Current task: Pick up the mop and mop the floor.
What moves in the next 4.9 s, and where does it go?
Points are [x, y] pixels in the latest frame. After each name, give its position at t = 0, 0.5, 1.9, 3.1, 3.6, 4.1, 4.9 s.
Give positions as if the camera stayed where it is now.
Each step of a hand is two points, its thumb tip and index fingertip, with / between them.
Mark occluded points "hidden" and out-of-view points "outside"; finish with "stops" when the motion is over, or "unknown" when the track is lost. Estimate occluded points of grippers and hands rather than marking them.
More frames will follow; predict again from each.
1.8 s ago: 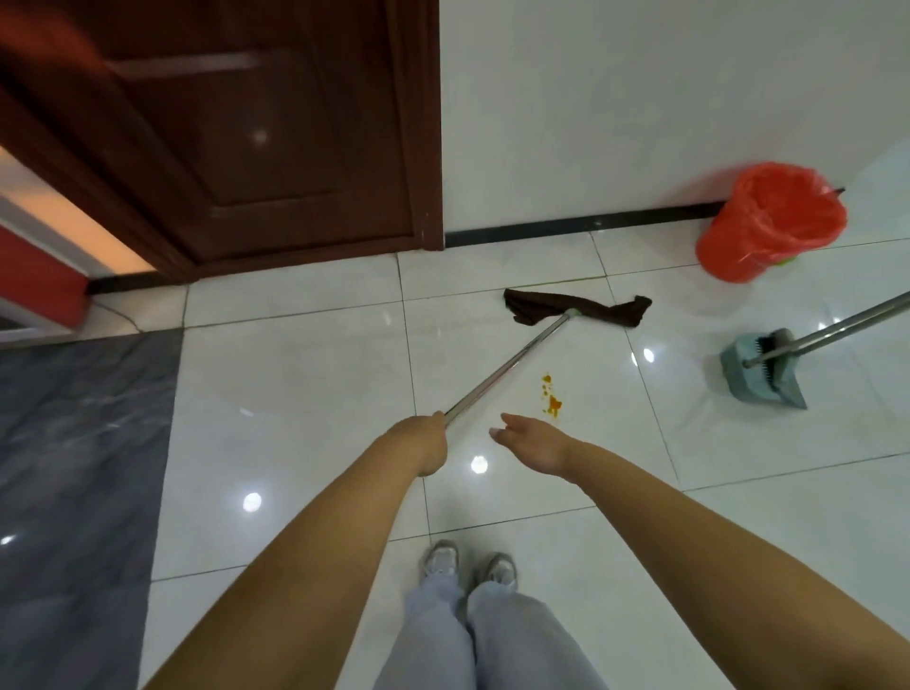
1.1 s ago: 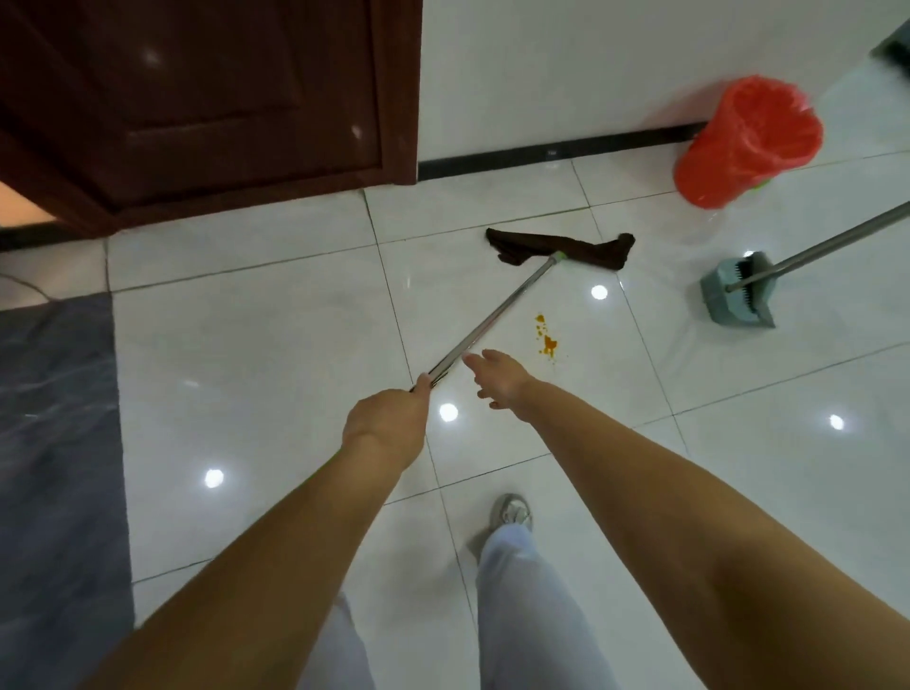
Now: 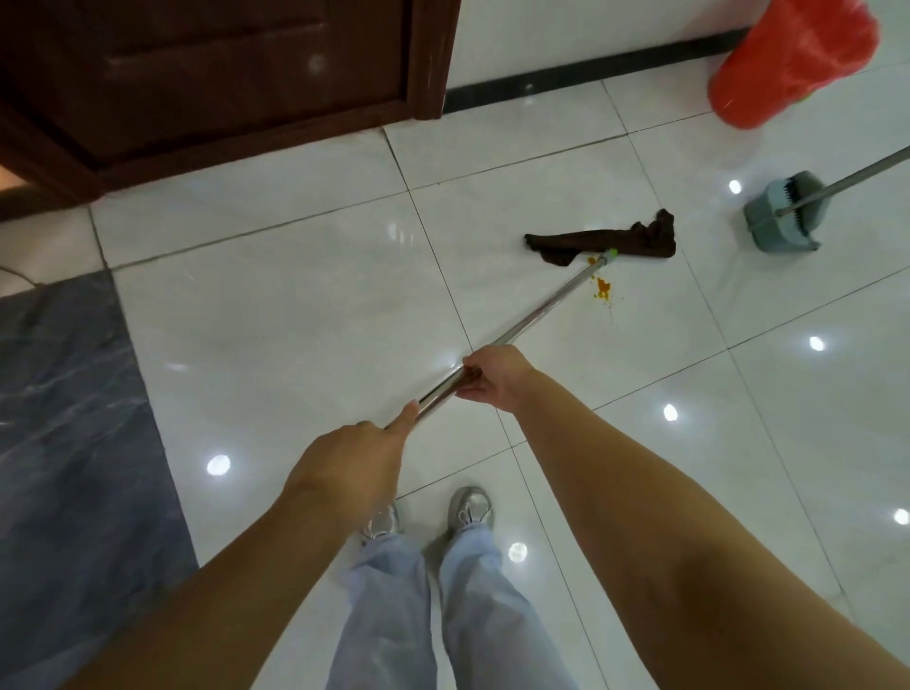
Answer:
flat mop with green grip and brown cloth: [529, 320] [510, 308] [369, 351] [493, 383] [388, 415] [452, 403] [430, 384]
left hand: [377, 442]/[408, 380] [341, 426]/[371, 365] [122, 447]/[189, 388] [351, 502]/[319, 508] [208, 531]/[172, 545] [325, 522]/[301, 533] [252, 501]/[229, 498]
right hand: [465, 369]/[465, 369] [438, 358]/[439, 353] [301, 368]/[343, 360] [420, 423]/[436, 411] [322, 446]/[336, 435] [407, 440]/[392, 437] [354, 423]/[380, 406]

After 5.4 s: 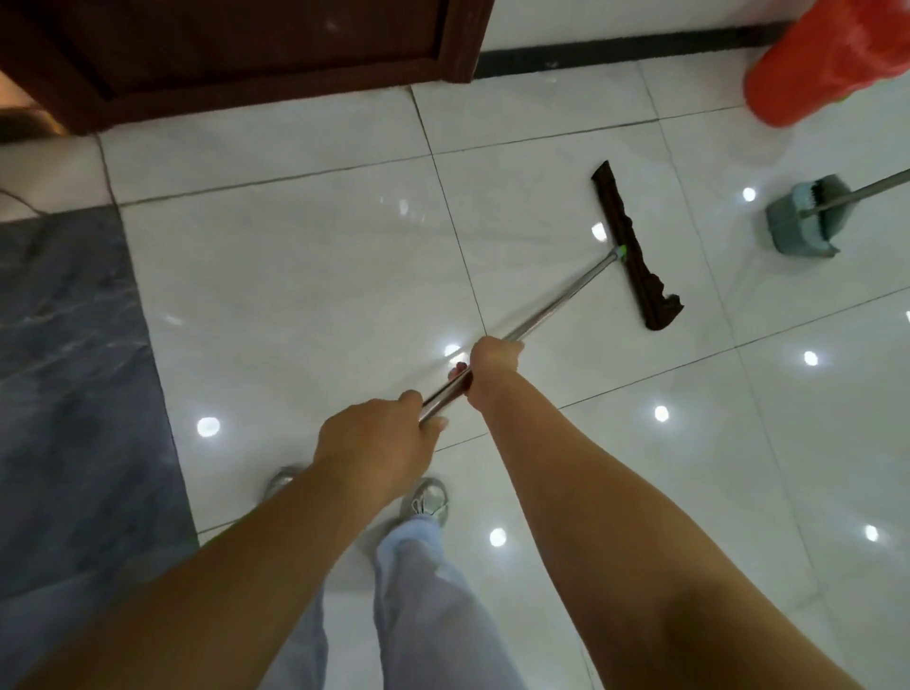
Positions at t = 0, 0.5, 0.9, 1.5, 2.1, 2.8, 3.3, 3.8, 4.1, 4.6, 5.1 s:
flat mop with green grip and brown cloth: [533, 322] [515, 356] [345, 395] [455, 358] [595, 328] [368, 431] [472, 559] outside outside outside outside
left hand: [436, 409]/[407, 419] [409, 458]/[380, 490] [132, 505]/[86, 544] [318, 464]/[281, 490] [510, 425]/[482, 435] [141, 584]/[104, 574] [210, 649]/[161, 638] outside outside outside outside
right hand: [493, 342]/[482, 339] [450, 405]/[464, 413] [292, 407]/[310, 400] [404, 388]/[433, 373] [543, 361]/[558, 347] [286, 444]/[292, 436] [367, 538]/[382, 515] outside outside outside outside

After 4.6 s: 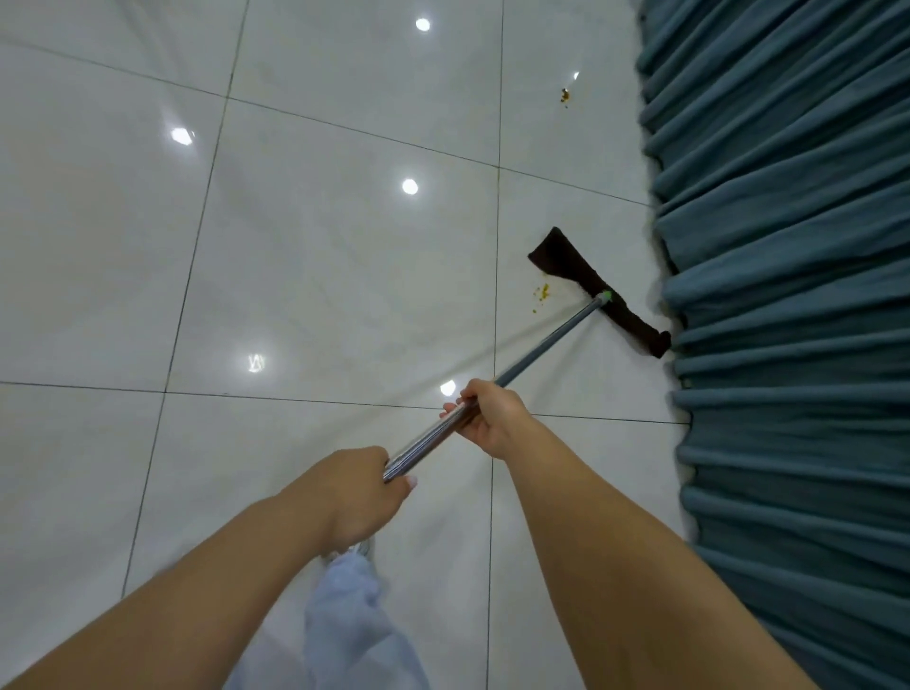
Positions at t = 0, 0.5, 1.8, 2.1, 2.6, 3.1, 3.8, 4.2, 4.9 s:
flat mop with green grip and brown cloth: [526, 361] [366, 350] [372, 219] [283, 186] [414, 216] [409, 214] [167, 179] [389, 216] [479, 156]
left hand: [417, 465]/[385, 483] [200, 447]/[148, 467] [200, 246]/[133, 250] [58, 189]/outside [282, 268]/[231, 269] [290, 261]/[233, 270] outside [239, 256]/[182, 257] [359, 153]/[331, 142]
right hand: [460, 398]/[459, 396] [315, 380]/[311, 380] [311, 272]/[321, 271] [215, 233]/[232, 238] [358, 275]/[358, 264] [362, 268]/[357, 257] [104, 230]/[100, 216] [326, 268]/[324, 255] [405, 188]/[401, 183]

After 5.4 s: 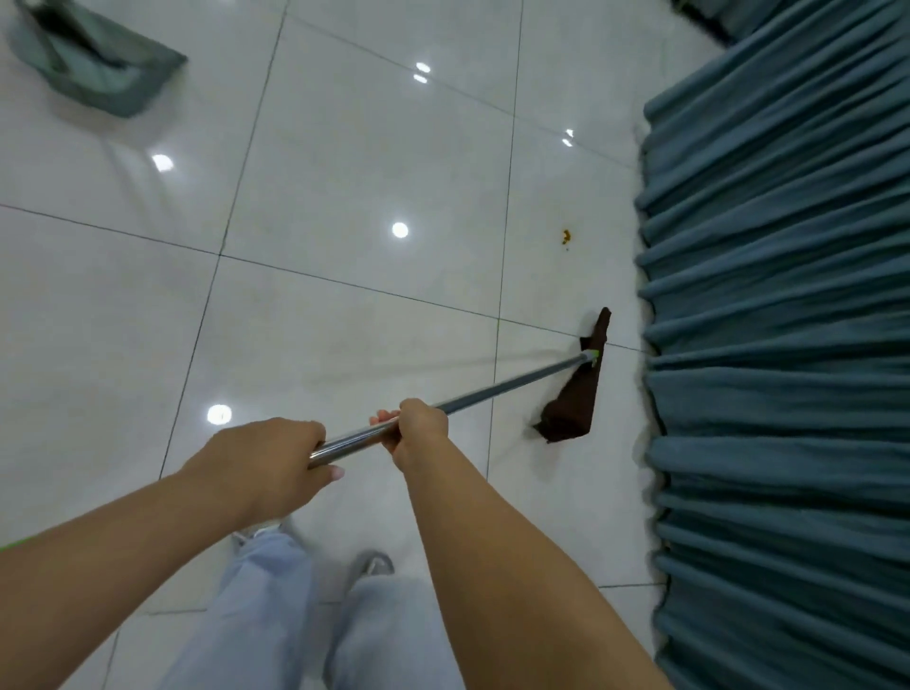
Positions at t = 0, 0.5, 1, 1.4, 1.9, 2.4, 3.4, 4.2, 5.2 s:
flat mop with green grip and brown cloth: [481, 396] [521, 252] [588, 209] [582, 209] [495, 217] [568, 191] [423, 202] [346, 342] outside
left hand: [350, 456]/[316, 457] [452, 312]/[430, 319] [539, 247]/[526, 252] [539, 249]/[522, 256] [417, 259]/[392, 266] [517, 236]/[505, 238] [318, 248]/[288, 264] [239, 483]/[221, 500] outside
right hand: [399, 411]/[396, 408] [459, 288]/[457, 294] [538, 244]/[531, 254] [533, 250]/[527, 258] [435, 256]/[436, 263] [523, 228]/[520, 236] [359, 245]/[359, 250] [285, 411]/[290, 409] outside

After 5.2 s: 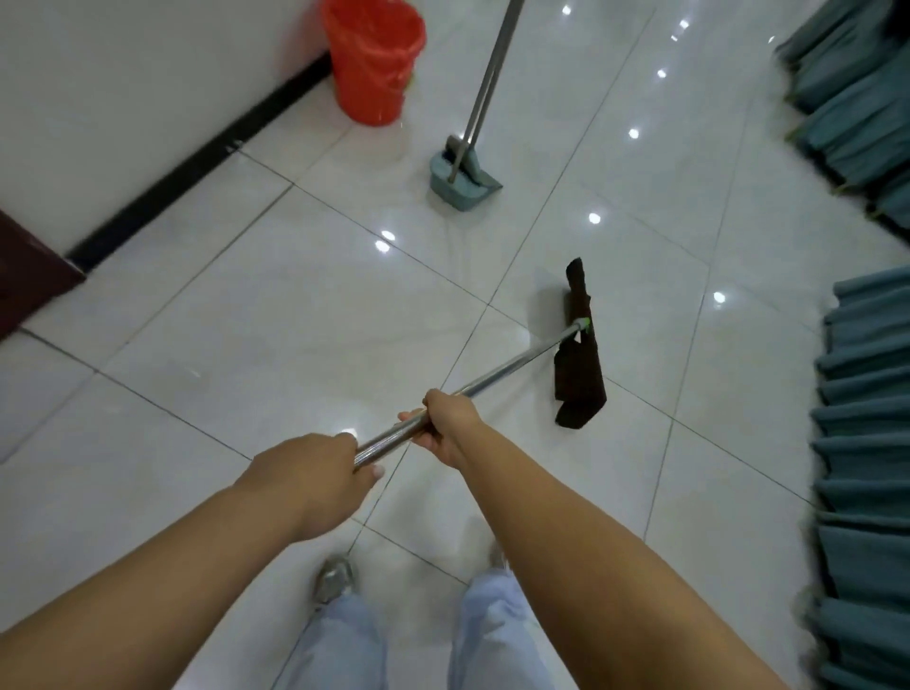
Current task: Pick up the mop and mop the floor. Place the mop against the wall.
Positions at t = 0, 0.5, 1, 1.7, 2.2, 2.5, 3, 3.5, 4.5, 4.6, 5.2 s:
flat mop with green grip and brown cloth: [486, 380] [560, 203] [605, 3] outside outside outside outside outside outside outside outside
left hand: [384, 455]/[349, 466] [385, 236]/[366, 230] [556, 27]/[538, 31] outside outside outside outside outside outside outside outside
right hand: [426, 404]/[424, 405] [448, 241]/[440, 240] [554, 73]/[564, 51] [620, 27]/[610, 46] outside outside outside outside outside outside outside

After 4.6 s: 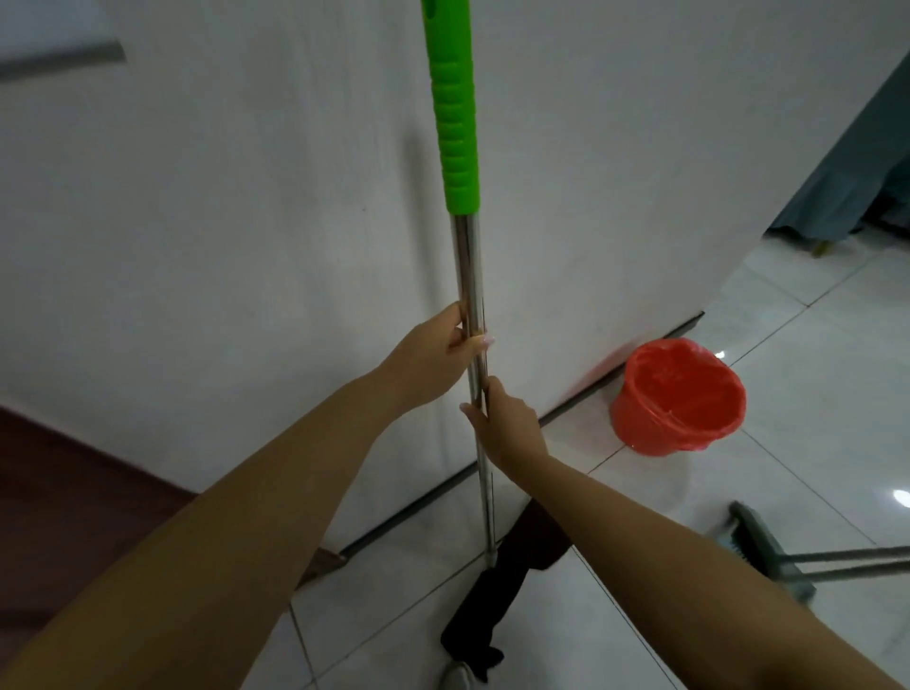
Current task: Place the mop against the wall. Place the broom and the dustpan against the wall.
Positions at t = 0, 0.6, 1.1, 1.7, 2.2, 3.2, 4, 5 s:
flat mop with green grip and brown cloth: [478, 370] [454, 379] [419, 366] [395, 377] [384, 402] [504, 532] stops
left hand: [488, 334]/[484, 333] [458, 348]/[448, 345] [416, 334]/[408, 331] [390, 343]/[376, 325] [375, 371]/[365, 371] [658, 535]/[637, 473] outside outside
right hand: [463, 399]/[476, 392] [444, 401]/[456, 399] [414, 389]/[424, 390] [390, 398]/[402, 401] [376, 425]/[391, 421] [710, 580]/[728, 546] outside outside

